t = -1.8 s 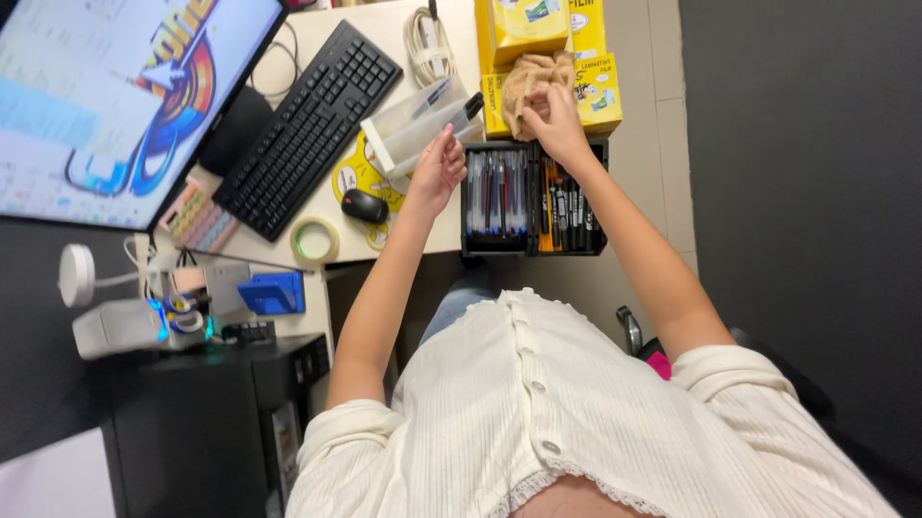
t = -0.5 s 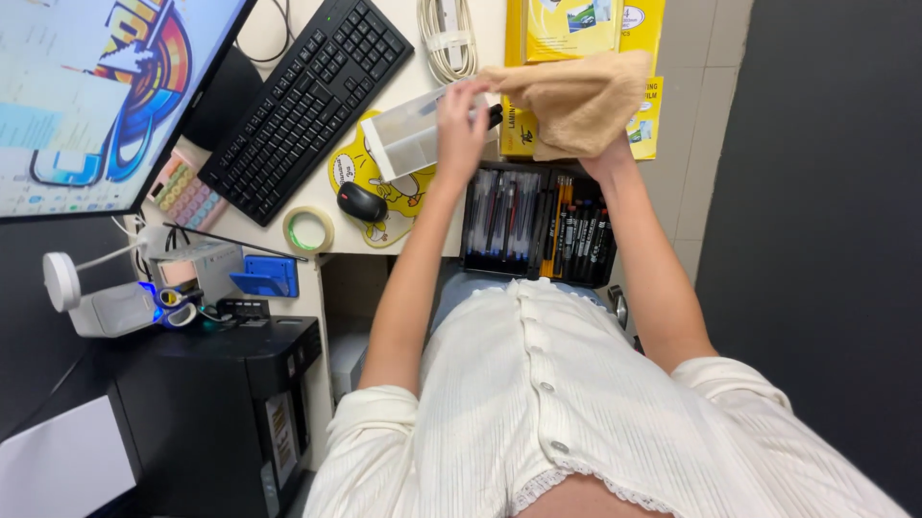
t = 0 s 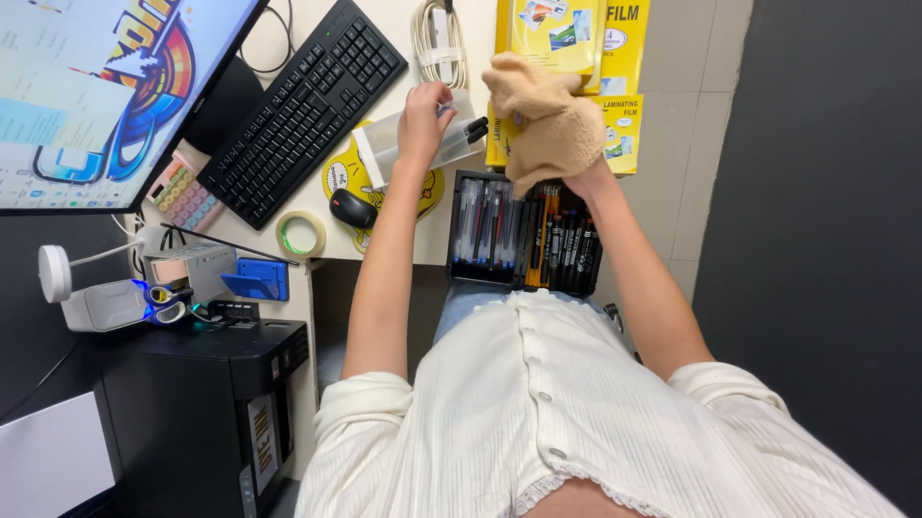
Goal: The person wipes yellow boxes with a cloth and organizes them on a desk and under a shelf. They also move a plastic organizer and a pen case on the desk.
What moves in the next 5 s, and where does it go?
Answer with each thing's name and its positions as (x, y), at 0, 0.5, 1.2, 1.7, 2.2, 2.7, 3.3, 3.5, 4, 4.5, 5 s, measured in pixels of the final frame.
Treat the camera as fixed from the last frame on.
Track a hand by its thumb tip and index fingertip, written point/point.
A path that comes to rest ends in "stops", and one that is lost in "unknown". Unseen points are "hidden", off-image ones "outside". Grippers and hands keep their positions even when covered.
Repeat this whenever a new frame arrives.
tan cloth: (550, 127) (541, 124) (556, 163) (614, 140) (584, 134) (563, 120) (513, 135) (525, 126) (521, 139) (585, 123) (576, 120)
blue ballpoint pen: (445, 107) (458, 114) (480, 127) (512, 213) (496, 224) hidden hidden hidden hidden hidden hidden
blue ballpoint pen: hidden hidden hidden (437, 124) (437, 124) (450, 118) (460, 116) (463, 115) (474, 113) hidden hidden
left hand: (454, 112)/(446, 97) (512, 102)/(518, 84) (438, 102)/(443, 101) (519, 195)/(512, 188) (503, 230)/(492, 214) (453, 129)/(448, 111) (492, 127)/(496, 98) (490, 129)/(490, 104) (453, 103)/(457, 93) (454, 170)/(453, 155) (483, 148)/(476, 132)
right hand: (541, 120)/(538, 84) (527, 118)/(522, 86) (539, 165)/(535, 149) (629, 128)/(613, 103) (612, 129)/(585, 107) (561, 106)/(553, 95) (481, 136)/(476, 104) (513, 124)/(508, 97) (499, 120)/(490, 113) (590, 91)/(580, 78) (571, 102)/(556, 86)

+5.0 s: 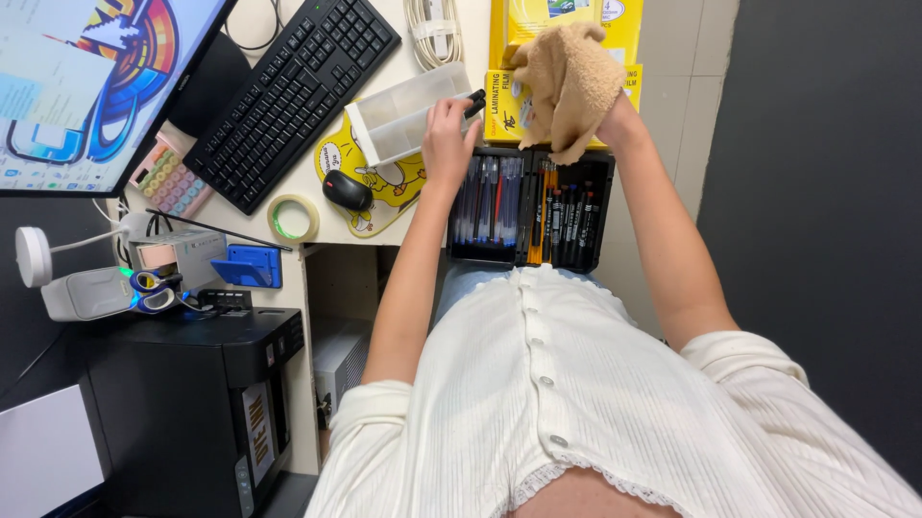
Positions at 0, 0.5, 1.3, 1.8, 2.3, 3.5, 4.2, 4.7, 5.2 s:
tan cloth: (571, 86) (538, 98) (526, 131) (531, 138) (607, 93) (621, 114) (554, 104) (556, 116) (610, 98)
marker with black cap: (473, 108) (497, 77) (495, 97) (460, 104) (540, 202) hidden hidden hidden hidden
marker with black cap: (475, 96) (475, 96) (475, 96) (475, 96) (475, 96) (475, 96) (511, 77) (533, 94) (524, 79)
left hand: (476, 120)/(468, 103) (498, 88)/(491, 71) (501, 104)/(493, 96) (413, 84)/(427, 87) (538, 172)/(536, 161) (578, 228)/(583, 219) (517, 79)/(512, 63) (538, 97)/(536, 81) (473, 54)/(476, 47)
right hand: (565, 67)/(550, 53) (519, 136)/(502, 83) (514, 100)/(500, 98) (521, 132)/(519, 120) (628, 65)/(606, 49) (645, 93)/(617, 81) (525, 95)/(520, 74) (539, 98)/(531, 84) (576, 101)/(589, 70)

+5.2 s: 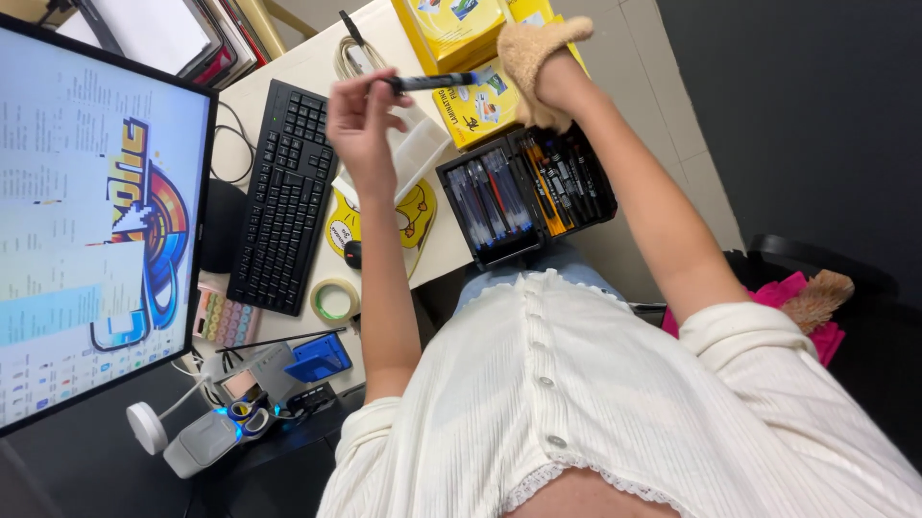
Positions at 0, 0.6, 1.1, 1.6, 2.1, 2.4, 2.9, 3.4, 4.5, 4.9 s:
black two-compartment pen case: (527, 190) (527, 190) (527, 190) (527, 190) (524, 182) (518, 183) (472, 310) (461, 357) outside outside
marker with black cap: (435, 82) (574, 158) hidden hidden hidden hidden hidden hidden hidden hidden
left hand: (382, 86)/(382, 79) (595, 201)/(600, 185) (552, 170)/(552, 144) (553, 190)/(553, 161) (476, 214)/(453, 189) (467, 229)/(456, 230) (453, 397)/(439, 396) (459, 485)/(441, 481) (489, 440)/(457, 438) (446, 339)/(423, 321)
right hand: (502, 79)/(500, 48) (576, 150)/(579, 147) (568, 151)/(562, 138) (568, 167)/(558, 145) (590, 163)/(601, 150) (587, 167)/(599, 163) (513, 278)/(513, 266) (523, 351)/(523, 338) (511, 383)/(493, 371) (435, 293)/(417, 282)

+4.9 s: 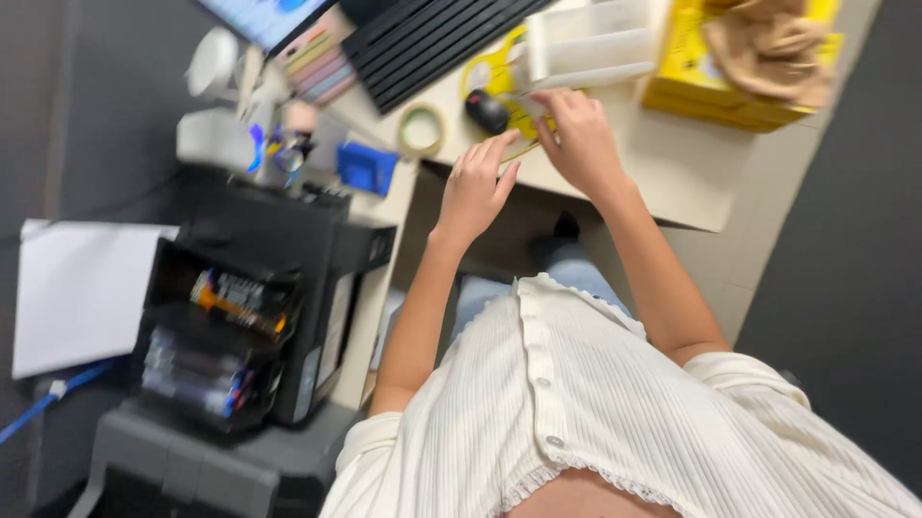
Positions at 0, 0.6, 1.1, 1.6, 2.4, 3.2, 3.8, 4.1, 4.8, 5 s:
tan cloth: (771, 49) (757, 32) (712, 31) (723, 13) (744, 0) outside (781, 26) outside outside outside
translucent plastic organizer: (588, 43) (588, 43) (566, 18) (558, 11) stops
small yellow laminating film box: (691, 69) (691, 69) (691, 69) (663, 40) (676, 46) (697, 34) (717, 44) (691, 34) (704, 34) (690, 34)
left hand: (517, 166)/(513, 133) (633, 81)/(637, 23) (550, 64)/outside (656, 77)/outside (679, 75)/outside (706, 65)/outside (696, 90)/outside (708, 40)/outside (729, 21)/outside (705, 6)/outside
right hand: (538, 123)/(534, 97) (747, 38)/(770, 35) (719, 24)/(714, 28) (675, 48)/(695, 14) (714, 50)/(725, 19) outside outside outside outside outside

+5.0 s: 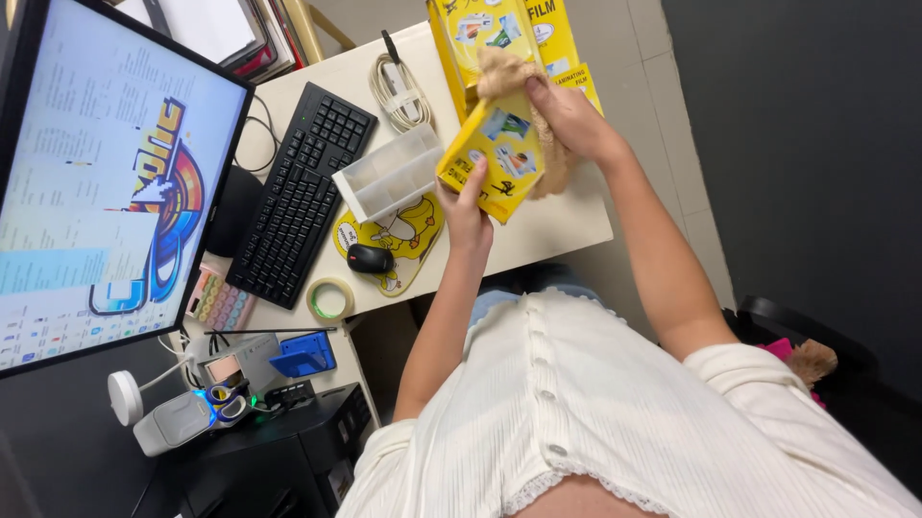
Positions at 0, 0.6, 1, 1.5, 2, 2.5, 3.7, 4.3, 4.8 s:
tan cloth: (527, 101) (585, 108) (516, 149) (477, 174) (515, 154) (544, 163) (586, 72) (545, 88) (519, 71)
small yellow laminating film box: (494, 155) (511, 112) (477, 177) (472, 198) (467, 217) (479, 203) (461, 219) stops
small yellow laminating film box marked 25: (576, 89) (576, 89) (576, 89) (576, 89) (576, 89) (576, 89) (568, 103) (580, 107) (574, 122)
left hand: (482, 164)/(464, 151) (459, 148)/(482, 129) (438, 150)/(472, 129) (423, 183)/(446, 161) (474, 215)/(438, 191) (499, 229)/(480, 213) (539, 100)/(538, 120) (538, 114)/(528, 109) (549, 113)/(519, 117)
right hand: (534, 82)/(516, 84) (531, 138)/(549, 105) (529, 213)/(493, 196) (495, 216)/(457, 164) (544, 134)/(525, 128) (573, 145)/(552, 136) (589, 84)/(588, 65) (573, 128)/(556, 107) (519, 76)/(516, 82)

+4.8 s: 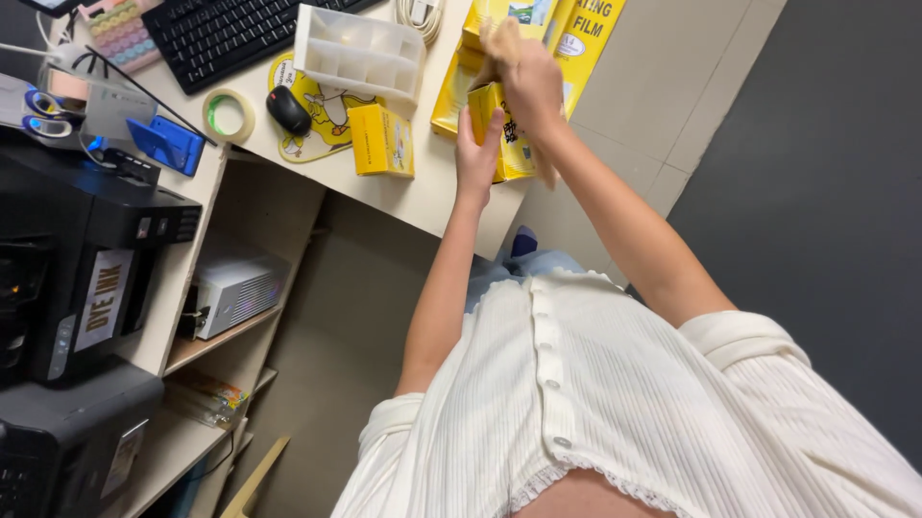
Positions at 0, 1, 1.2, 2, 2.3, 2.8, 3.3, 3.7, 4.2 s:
tan cloth: (507, 58) (499, 93) (446, 69) (481, 37) (511, 129) (470, 95) (467, 160) (466, 188) (491, 196)
small yellow laminating film box marked 25: (500, 132) (451, 116) (442, 133) (451, 113) (463, 116) (442, 129) (413, 151) (404, 159) (449, 172)
left hand: (498, 112)/(483, 98) (412, 114)/(415, 93) (421, 107)/(410, 85) (425, 99)/(422, 79) (413, 106)/(423, 82) (446, 146)/(411, 93) (414, 180)/(407, 139) (424, 183)/(360, 147) (460, 203)/(434, 160)
right hand: (501, 61)/(501, 65) (504, 94)/(485, 86) (465, 119)/(448, 94) (477, 72)/(461, 49) (514, 67)/(483, 67) (479, 106)/(463, 84) (462, 125)/(438, 122) (463, 137)/(434, 140) (487, 160)/(477, 157)

